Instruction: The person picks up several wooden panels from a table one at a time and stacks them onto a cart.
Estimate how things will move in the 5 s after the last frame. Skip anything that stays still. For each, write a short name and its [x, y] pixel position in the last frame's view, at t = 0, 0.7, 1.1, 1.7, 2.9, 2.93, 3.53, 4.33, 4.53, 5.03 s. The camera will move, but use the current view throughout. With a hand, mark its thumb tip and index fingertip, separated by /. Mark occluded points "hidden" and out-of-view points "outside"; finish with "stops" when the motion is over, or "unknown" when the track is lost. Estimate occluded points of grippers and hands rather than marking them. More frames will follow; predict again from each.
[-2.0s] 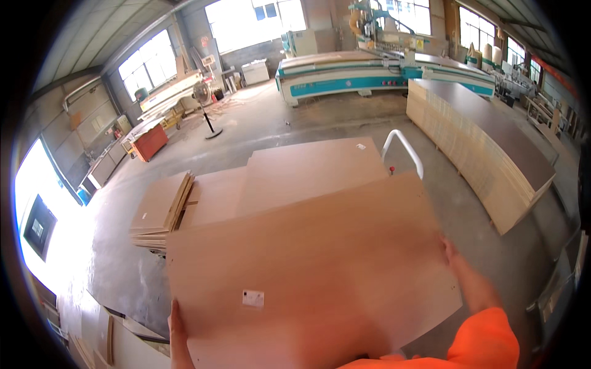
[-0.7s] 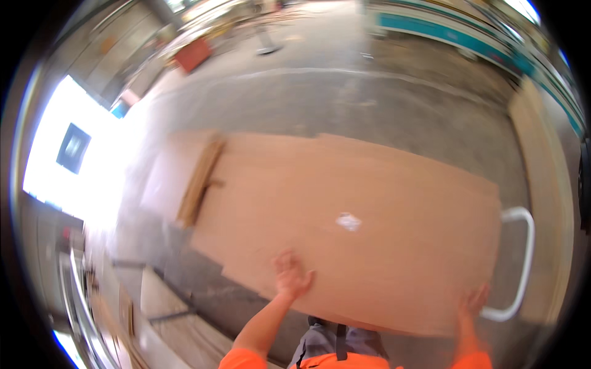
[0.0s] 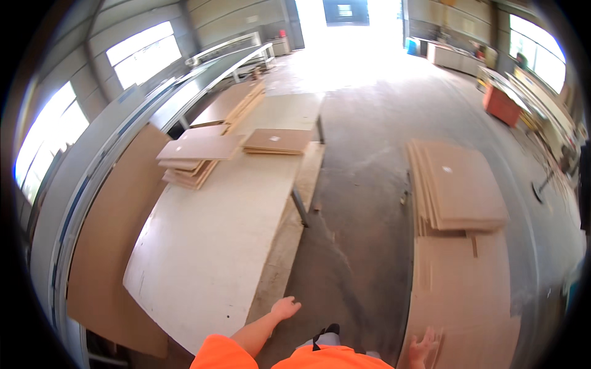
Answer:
long narrow wooden panel: [199, 149] [199, 149] [199, 149] [202, 153] [204, 263] [203, 263] hidden hidden hidden hidden
small rectangular wooden panel: [278, 139] [278, 139] [278, 139] [278, 139] [276, 136] [275, 136] [279, 173] [448, 236] [458, 264] [466, 291]
small rectangular wooden panel: hidden hidden hidden hidden hidden hidden [316, 168] [461, 202] [463, 233] [459, 248]
left hand: [301, 306]/[295, 303] [278, 249]/[279, 256] [234, 187]/[240, 189] [216, 183]/[217, 190] [228, 284]/[222, 295] [223, 280]/[216, 289] [262, 170]/[275, 172] [443, 210]/[439, 223] [456, 235]/[446, 241] [458, 232]/[448, 233]
right hand: [414, 340]/[430, 330] [364, 217]/[367, 214] [331, 175]/[333, 173] [327, 159]/[329, 158] [307, 131]/[307, 135] [307, 131]/[307, 135] [311, 181]/[311, 181] [437, 259]/[438, 267] [445, 288]/[441, 293] [461, 309]/[457, 313]

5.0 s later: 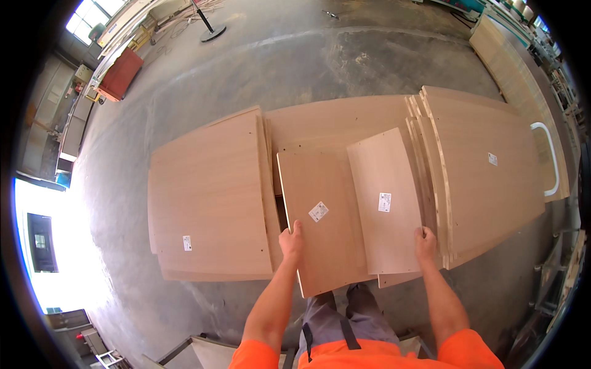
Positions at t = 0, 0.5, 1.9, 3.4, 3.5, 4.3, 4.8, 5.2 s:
small rectangular wooden panel: [386, 203] [385, 205] hidden hidden hidden [379, 302] hidden hidden
small rectangular wooden panel: [321, 220] [335, 202] hidden hidden hidden [318, 298] hidden hidden
wide wooden panel with drilled holes: outside outside outside outside outside [265, 353] [338, 241] [349, 215]
left hand: [298, 222]/[296, 237] [313, 221]/[305, 221] outside outside outside outside [281, 309]/[282, 313] [300, 282]/[284, 277]
right hand: [418, 230]/[418, 230] [385, 257]/[401, 231] [339, 267]/[330, 264] outside outside [347, 344]/[352, 342] [410, 275]/[408, 280] [412, 274]/[416, 273]

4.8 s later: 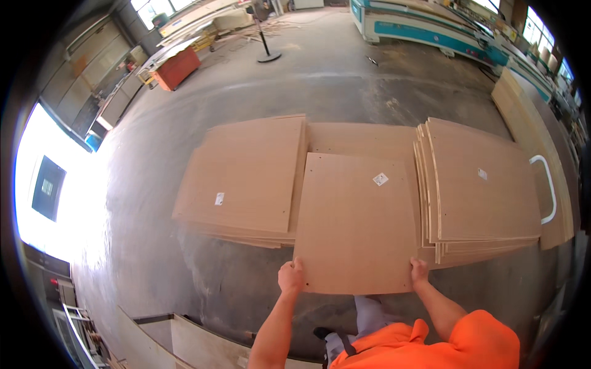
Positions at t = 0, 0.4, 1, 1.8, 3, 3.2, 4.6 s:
wide wooden panel with drilled holes: [356, 221] [369, 194] [340, 212] stops
left hand: [299, 259]/[297, 269] [319, 245]/[305, 242] [295, 357]/[284, 357] outside unknown
right hand: [413, 260]/[411, 267] [415, 262]/[419, 264] [381, 256]/[381, 252] [218, 365]/[221, 362] outside outside outside

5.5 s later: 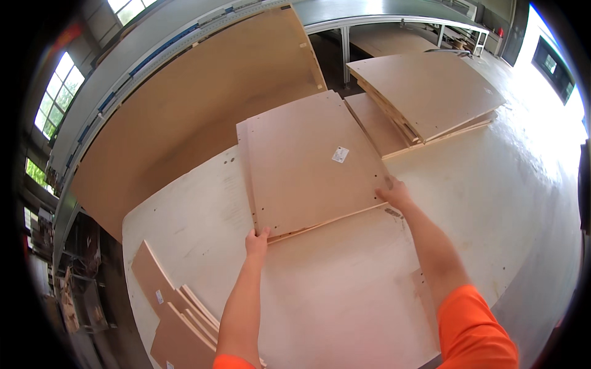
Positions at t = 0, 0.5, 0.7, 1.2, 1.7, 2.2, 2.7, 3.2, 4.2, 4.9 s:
square wooden panels with drilled holes: [314, 166] [329, 217] [327, 248] outside hidden hidden hidden hidden hidden hidden
left hand: [268, 229]/[262, 232] [260, 263]/[265, 266] [253, 281]/[253, 285] outside/[274, 364] outside unknown
right hand: [378, 191]/[391, 176] [394, 225]/[392, 226] [400, 242]/[399, 248] outside unknown

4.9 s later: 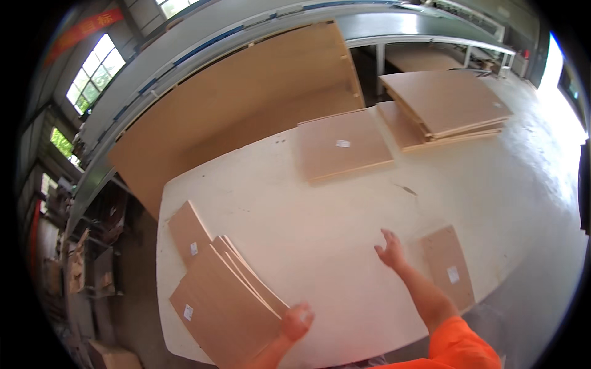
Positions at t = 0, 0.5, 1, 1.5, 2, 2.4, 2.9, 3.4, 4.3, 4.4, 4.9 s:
grooved square wooden panel: [344, 145] [341, 148] [335, 184] [353, 232] outside hidden hidden outside stops
left hand: [313, 315]/[308, 308] [317, 297]/[309, 290] [310, 255]/[288, 249] [302, 256]/[299, 262] [353, 324]/[352, 313] outside outside outside [199, 322]/[212, 318] [194, 319]/[209, 316] [187, 315]/[203, 311]
right hand: [377, 247]/[384, 231] [337, 192]/[345, 169] [374, 198]/[383, 181] [407, 258]/[407, 257] outside unknown

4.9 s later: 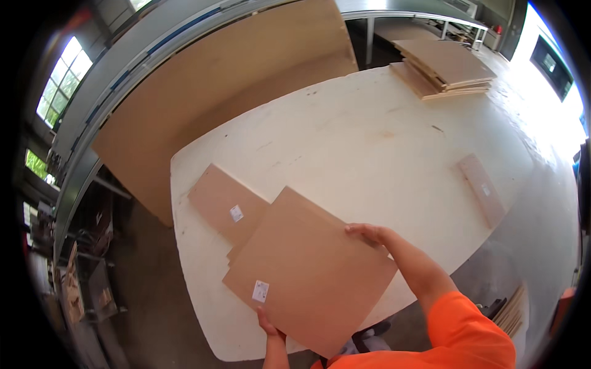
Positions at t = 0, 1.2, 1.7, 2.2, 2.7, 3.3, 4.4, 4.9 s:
stack of square wooden panels: [309, 269] outside hidden hidden outside stops
left hand: [257, 311]/[271, 299] outside outside outside outside [278, 323]/[270, 320] [409, 288]/[404, 283] [493, 255]/[490, 255]
right hand: [343, 233]/[341, 237] outside unknown

